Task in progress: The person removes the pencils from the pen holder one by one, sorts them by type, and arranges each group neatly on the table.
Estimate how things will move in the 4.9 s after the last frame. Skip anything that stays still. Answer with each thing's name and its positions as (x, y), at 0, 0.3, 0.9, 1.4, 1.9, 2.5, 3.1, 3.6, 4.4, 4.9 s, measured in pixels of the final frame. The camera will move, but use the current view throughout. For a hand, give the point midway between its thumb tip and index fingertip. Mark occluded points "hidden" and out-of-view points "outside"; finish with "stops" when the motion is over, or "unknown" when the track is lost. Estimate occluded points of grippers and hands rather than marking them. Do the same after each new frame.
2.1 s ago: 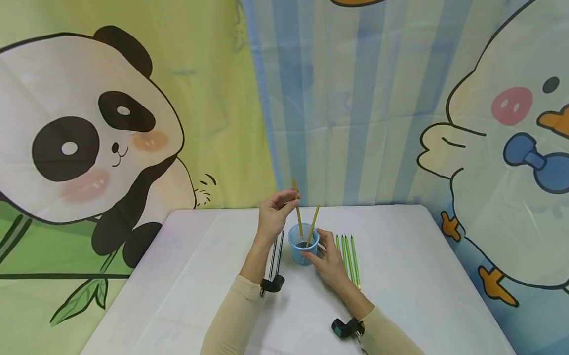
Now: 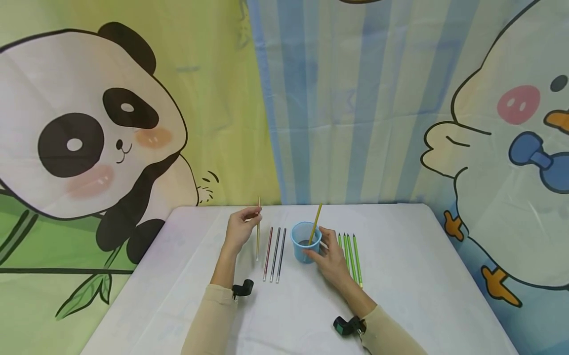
yellow pencil: (259, 229) (261, 240) (261, 249) (263, 251) stops
left hand: (259, 214) (261, 224) (263, 234) (265, 238) (266, 239) (266, 238) (274, 225) (287, 216) (308, 216) (314, 215)

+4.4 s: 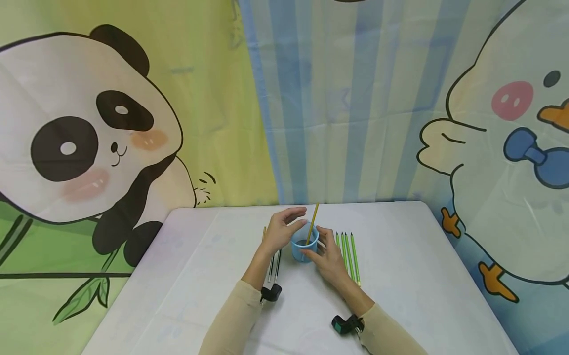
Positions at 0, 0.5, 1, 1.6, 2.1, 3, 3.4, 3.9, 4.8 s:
yellow pencil: (312, 226) (312, 226) (312, 225) (310, 226) (308, 226) (304, 218) (296, 210) (278, 201) (262, 208)
left hand: (304, 216) (311, 215) (313, 215) (313, 214) (312, 214) (303, 202) (294, 194) (273, 185) (257, 191)

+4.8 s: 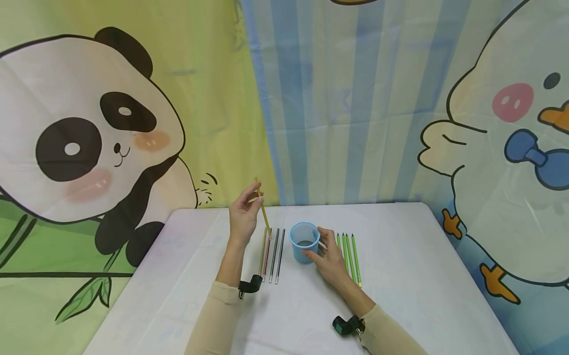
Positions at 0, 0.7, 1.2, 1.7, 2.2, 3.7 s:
yellow pencil: (263, 208) (253, 222) (253, 236) (253, 246) (256, 251) (256, 254)
left hand: (258, 192) (250, 205) (253, 216) (256, 227) (259, 233) (261, 227)

